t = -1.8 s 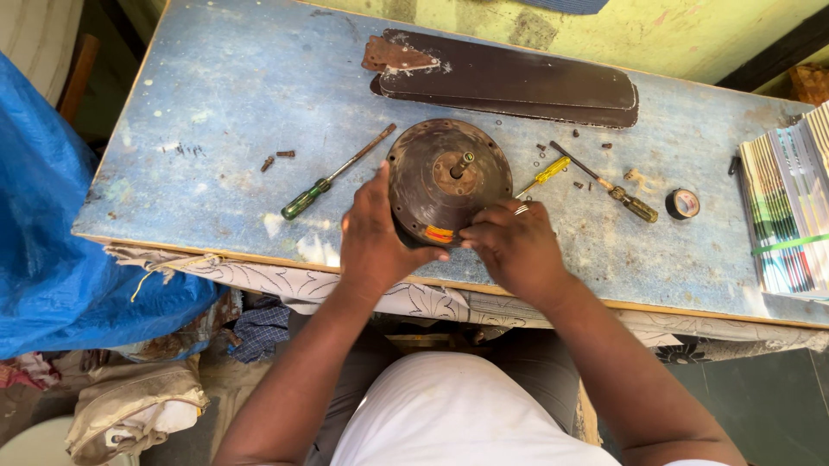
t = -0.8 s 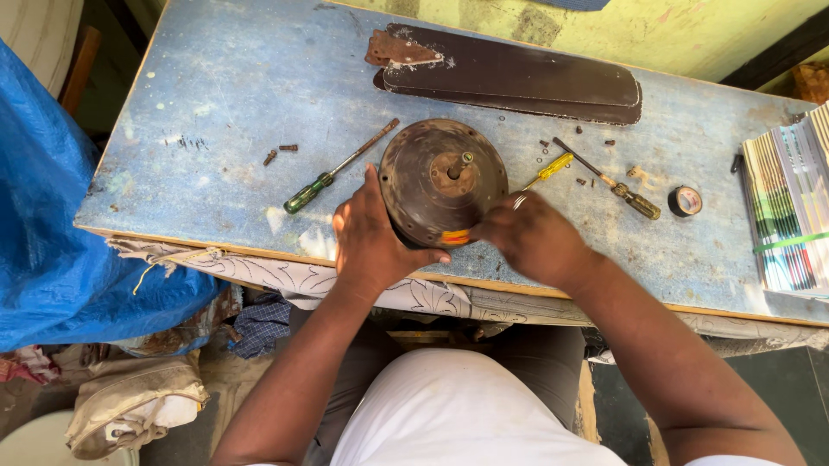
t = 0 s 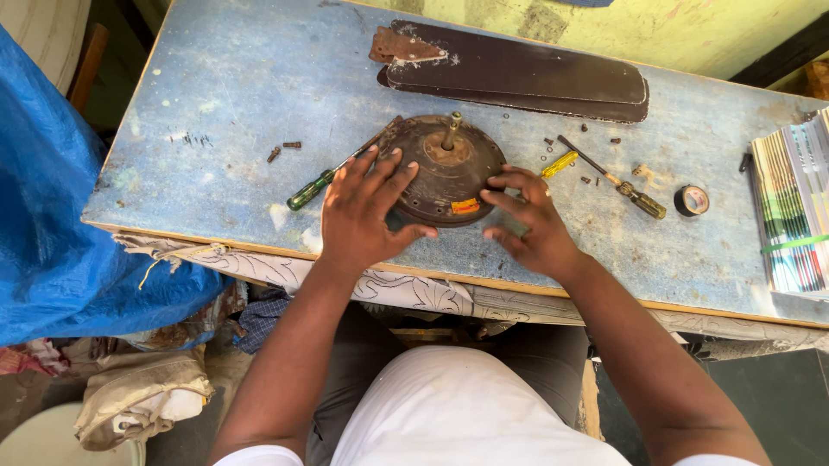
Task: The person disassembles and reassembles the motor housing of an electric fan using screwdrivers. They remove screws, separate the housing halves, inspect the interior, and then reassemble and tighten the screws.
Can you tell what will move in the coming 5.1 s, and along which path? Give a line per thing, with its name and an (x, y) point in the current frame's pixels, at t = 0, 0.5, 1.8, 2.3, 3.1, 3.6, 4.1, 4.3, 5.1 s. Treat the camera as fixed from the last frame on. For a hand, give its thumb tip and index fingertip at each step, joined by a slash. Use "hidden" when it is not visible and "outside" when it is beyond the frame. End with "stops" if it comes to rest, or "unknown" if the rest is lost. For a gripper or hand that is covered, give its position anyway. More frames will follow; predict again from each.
round brown fan motor housing: (440, 171) (441, 159) (442, 173) (445, 171) (458, 175) (472, 174) (469, 176) stops
left hand: (436, 236)/(411, 168) (432, 216)/(409, 161) (422, 232)/(394, 162) (427, 239)/(392, 164) (465, 231)/(403, 164) (493, 247)/(446, 161) (477, 250)/(445, 171) (454, 246)/(446, 177) (463, 250)/(442, 177)
right hand: (479, 240)/(477, 198) (475, 205)/(484, 164) (482, 228)/(472, 177) (487, 225)/(470, 184) (495, 231)/(483, 178) (484, 251)/(468, 231) (490, 245)/(507, 223) (492, 247)/(509, 223) (495, 241)/(503, 225)

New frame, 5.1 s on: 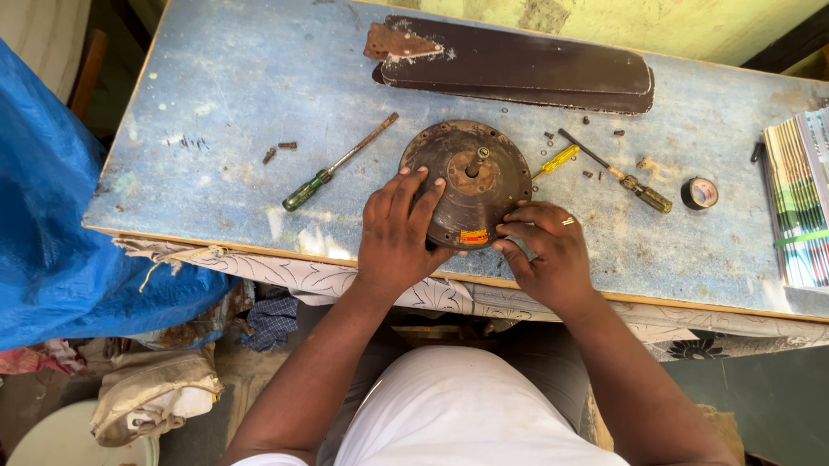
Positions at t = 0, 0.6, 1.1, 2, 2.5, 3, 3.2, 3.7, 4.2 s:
small dark screw: hidden hidden (574, 192) (579, 178) (582, 169) stops
left hand: (462, 253)/(439, 181) (463, 255)/(437, 182) (467, 258)/(437, 184) (464, 125)/(437, 107) (447, 130)/(430, 137) (450, 117)/(436, 129) (459, 116)/(430, 136) (453, 111)/(418, 142) (443, 116)/(419, 148)
right hand: (494, 245)/(501, 229) (530, 212)/(529, 203) (578, 206)/(577, 202) (447, 222)/(445, 134) (436, 222)/(454, 127) (509, 113)/(513, 102) (495, 123)/(504, 150) (472, 118)/(492, 160) (471, 116)/(486, 147)

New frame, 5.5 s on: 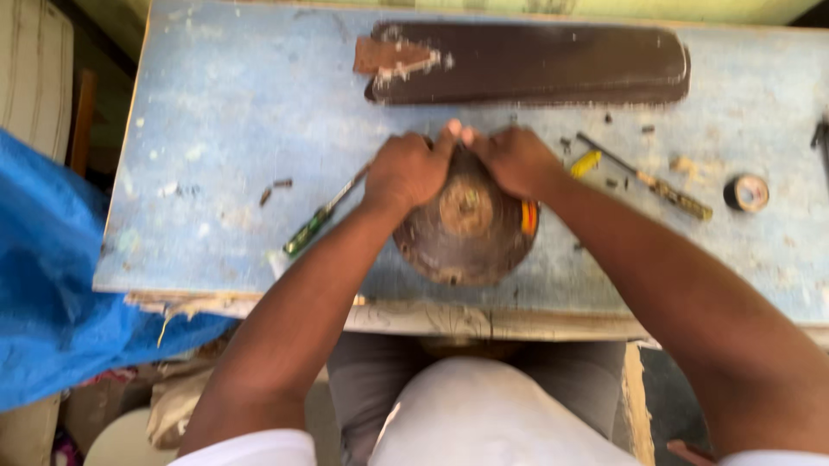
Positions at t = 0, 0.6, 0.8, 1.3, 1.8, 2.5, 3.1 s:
round brown fan motor housing: (465, 215) (468, 218) (470, 218) (461, 236) (466, 217) (459, 215) (456, 218)
left hand: (452, 125)/(428, 164) (467, 145)/(425, 150) (459, 143)/(426, 165) (443, 157)/(421, 183) (433, 157)/(416, 156) (441, 143)/(419, 180) (351, 175)/(405, 166)
right hand: (460, 138)/(488, 161) (491, 147)/(500, 174) (488, 149)/(499, 180) (474, 155)/(499, 187) (485, 152)/(505, 172) (482, 153)/(499, 198) (489, 275)/(476, 178)

